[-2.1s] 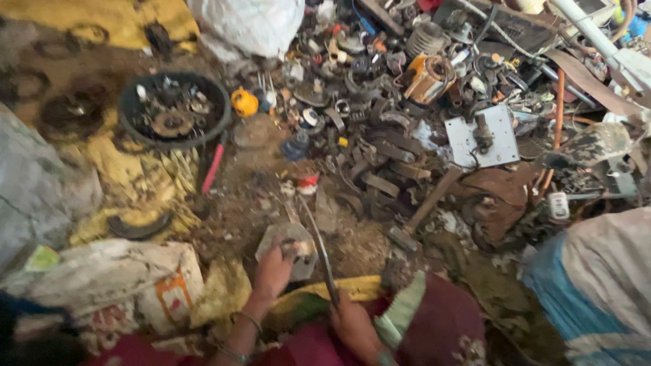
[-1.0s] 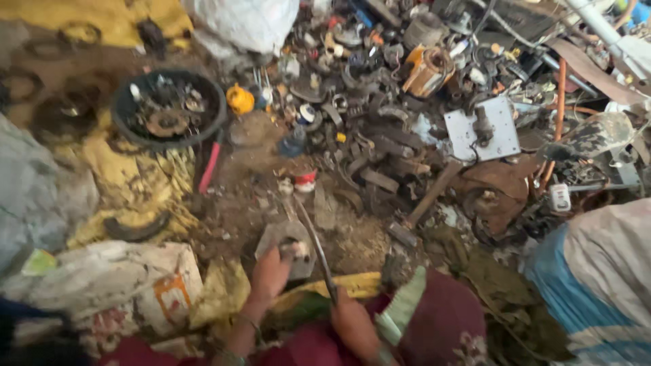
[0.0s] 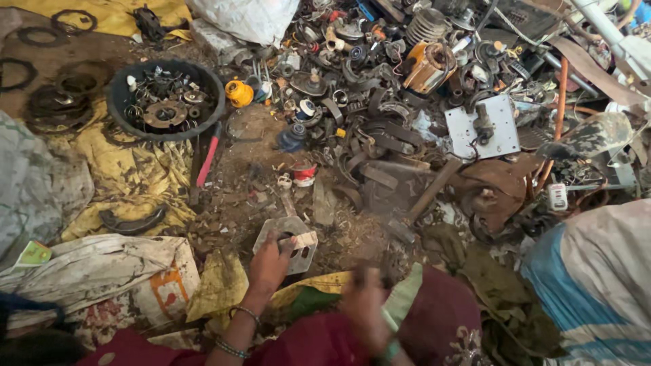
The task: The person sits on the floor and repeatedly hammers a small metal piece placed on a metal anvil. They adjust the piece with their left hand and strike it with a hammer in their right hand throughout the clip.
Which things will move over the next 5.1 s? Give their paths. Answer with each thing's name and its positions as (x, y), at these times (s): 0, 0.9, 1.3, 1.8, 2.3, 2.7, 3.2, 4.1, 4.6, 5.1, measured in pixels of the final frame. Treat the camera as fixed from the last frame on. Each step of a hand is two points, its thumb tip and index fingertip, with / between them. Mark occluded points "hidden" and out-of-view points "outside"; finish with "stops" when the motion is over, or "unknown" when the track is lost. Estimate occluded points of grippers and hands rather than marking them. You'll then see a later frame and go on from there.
curved machete blade: (374, 224) (368, 200) (317, 242) (307, 237) (342, 219) (310, 238) (315, 244) (367, 223) (383, 201) (356, 203)
curved brake shoe with pale face: (299, 241) (296, 237) (291, 239) (284, 234) (288, 234) (286, 239) (291, 240) (290, 240) (287, 238) (294, 242)
left hand: (293, 240)/(274, 231) (288, 239)/(271, 236) (282, 236)/(271, 229) (280, 236)/(270, 230) (276, 236)/(265, 232) (275, 245)/(262, 244) (274, 255)/(275, 245) (271, 252)/(272, 252) (268, 251)/(269, 237) (280, 252)/(278, 252)
right hand: (350, 281)/(353, 282) (355, 278)/(364, 267) (326, 287)/(331, 277) (327, 285)/(332, 279) (335, 275)/(341, 272) (325, 290)/(331, 279) (323, 289)/(329, 281) (340, 275)/(349, 273) (348, 260)/(357, 254) (341, 265)/(349, 255)

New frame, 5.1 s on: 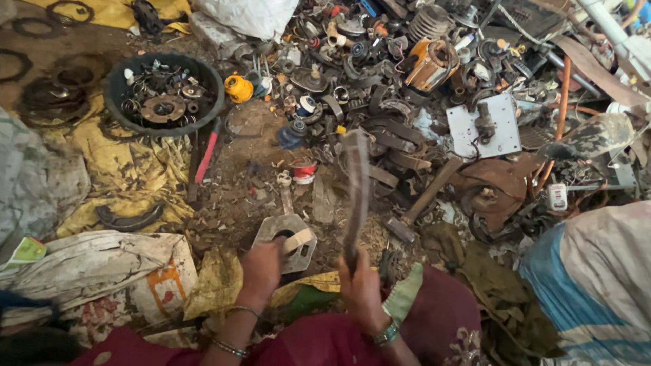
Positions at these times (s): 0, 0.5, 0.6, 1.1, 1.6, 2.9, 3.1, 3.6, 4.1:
curved machete blade: (358, 203) (320, 238) (325, 235) (304, 239) (311, 240) (354, 209) (324, 230) (338, 235) (330, 238)
curved brake shoe with pale face: (295, 241) (295, 244) (293, 246) (297, 251) (300, 254) (301, 252) (302, 252) (295, 249) (107, 219)
left hand: (280, 251)/(278, 251) (277, 257)/(277, 251) (284, 262)/(277, 248) (282, 256)/(285, 249) (289, 255)/(287, 252) (288, 255)/(285, 253) (289, 251)/(288, 256) (286, 261)/(284, 250) (208, 214)/(159, 193)
right hand: (342, 266)/(351, 256) (329, 292)/(334, 281) (331, 291)/(336, 277) (328, 292)/(331, 281) (330, 282)/(337, 278) (342, 268)/(353, 257) (329, 273)/(339, 267) (335, 270)/(342, 260) (332, 277)/(341, 256)

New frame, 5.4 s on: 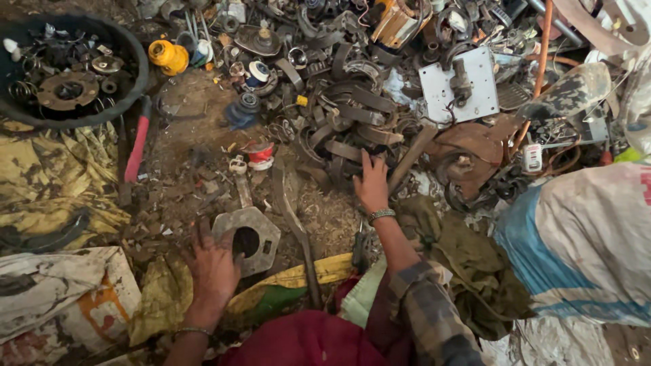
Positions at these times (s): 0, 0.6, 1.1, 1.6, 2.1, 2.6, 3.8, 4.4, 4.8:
dark curved brake shoe: (306, 145) (306, 145) (306, 145) (285, 153) (289, 153) (292, 157) (243, 246) (221, 235) (212, 231)
left hand: (241, 256)/(229, 229) (241, 256)/(229, 230) (246, 256)/(236, 232) (245, 257)/(235, 233) (244, 261)/(235, 235) (239, 255)/(232, 231) (240, 259)/(232, 239) (224, 261)/(233, 239) (215, 252)/(214, 240)
right hand: (356, 176)/(365, 151) (316, 178)/(321, 158) (309, 183)/(314, 164) (296, 195)/(290, 173) (300, 198)/(285, 173) (299, 189)/(295, 173) (403, 171)/(410, 165) (392, 176)/(394, 182) (380, 184)/(404, 189)

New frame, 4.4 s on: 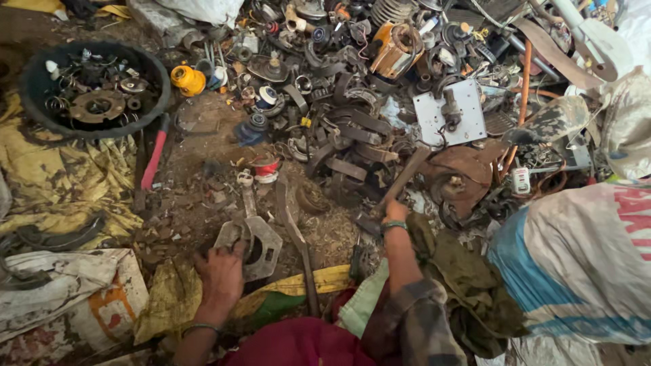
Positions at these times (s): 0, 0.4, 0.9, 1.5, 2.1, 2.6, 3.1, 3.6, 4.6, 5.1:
wooden-handled hammer: (394, 192) (393, 193) (391, 197) (388, 196) (343, 215) (291, 279) (296, 286) (324, 248) (276, 250) (291, 240)
dark curved brake shoe: (230, 237) (221, 234) (219, 231) (211, 233) (202, 253) stops
left hand: (230, 264)/(238, 245) (221, 256)/(220, 245) (233, 259)/(223, 232) (234, 257)/(219, 229) (269, 262)/(263, 224) (282, 285)/(281, 261) (285, 301)/(279, 264) (125, 217)/(131, 204) (207, 236)/(194, 214) (277, 260)/(269, 236)
right hand: (389, 192)/(391, 198) (377, 200)/(400, 205) (362, 222)/(386, 210) (360, 225)/(367, 208) (345, 255)/(346, 226) (315, 276)/(307, 256) (294, 300)/(318, 262) (347, 271)/(367, 244) (285, 251)/(308, 213) (286, 244)/(308, 213)

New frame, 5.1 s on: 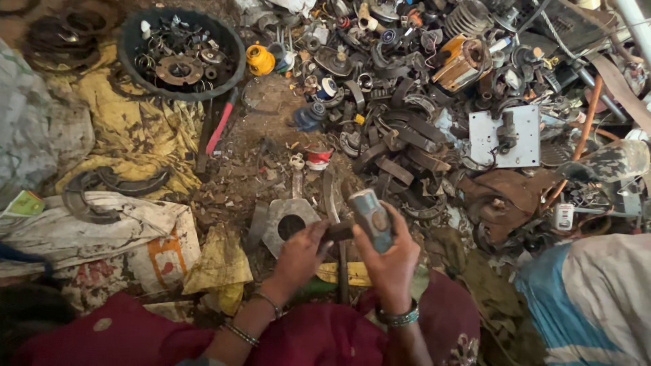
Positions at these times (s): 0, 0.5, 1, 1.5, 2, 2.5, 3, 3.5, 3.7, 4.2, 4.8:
wooden-handled hammer: (356, 226) (378, 222) (381, 221) (379, 233) (370, 230) (360, 226) (322, 232) (286, 218) (298, 237) (328, 240) (327, 244)
left hand: (329, 243)/(326, 219) (308, 228)/(305, 209) (310, 230)/(308, 213) (316, 240)/(318, 220) (296, 213)/(286, 188) (343, 242)/(336, 206) (351, 268)/(297, 186) (247, 204)/(240, 182) (259, 208)/(265, 193) (267, 206)/(240, 183) (255, 238)/(245, 237)
right hand: (358, 227)/(381, 202) (430, 221)/(423, 205) (431, 221)/(421, 204) (411, 240)/(431, 218) (379, 239)/(408, 208) (353, 235)/(391, 199) (325, 260)/(355, 200) (317, 261)/(335, 224) (316, 272)/(325, 250) (326, 280)/(337, 274) (325, 269)/(329, 272)

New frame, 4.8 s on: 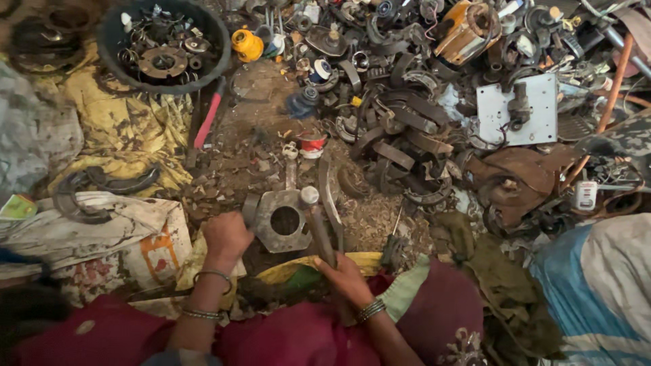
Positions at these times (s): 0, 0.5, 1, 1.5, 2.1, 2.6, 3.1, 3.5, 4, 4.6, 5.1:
wooden-handled hammer: (319, 236) (322, 237) (336, 234) (335, 235) (335, 234) (330, 235) (322, 241) (382, 221) (360, 240) (338, 234) (324, 242)
dark curved brake shoe: (249, 211) (254, 195) (259, 196) (280, 214) (305, 223) (297, 211) stops
left hand: (246, 232)/(236, 231) (262, 208)/(243, 201) (266, 208)/(249, 199) (290, 227)/(278, 213) (285, 248)/(290, 234) (288, 237)/(289, 230) (286, 243)/(285, 244) (287, 242)/(289, 237) (285, 239)/(287, 236) (290, 239)/(289, 234) (285, 239)/(286, 239)
right hand: (317, 262)/(323, 264) (317, 258)/(318, 257) (330, 246)/(333, 253) (331, 243)/(334, 250) (327, 246)/(332, 252) (319, 255)/(323, 254) (314, 268)/(323, 258) (352, 268)/(361, 254) (347, 274)/(353, 263) (330, 276)/(333, 279) (323, 268)/(333, 267)

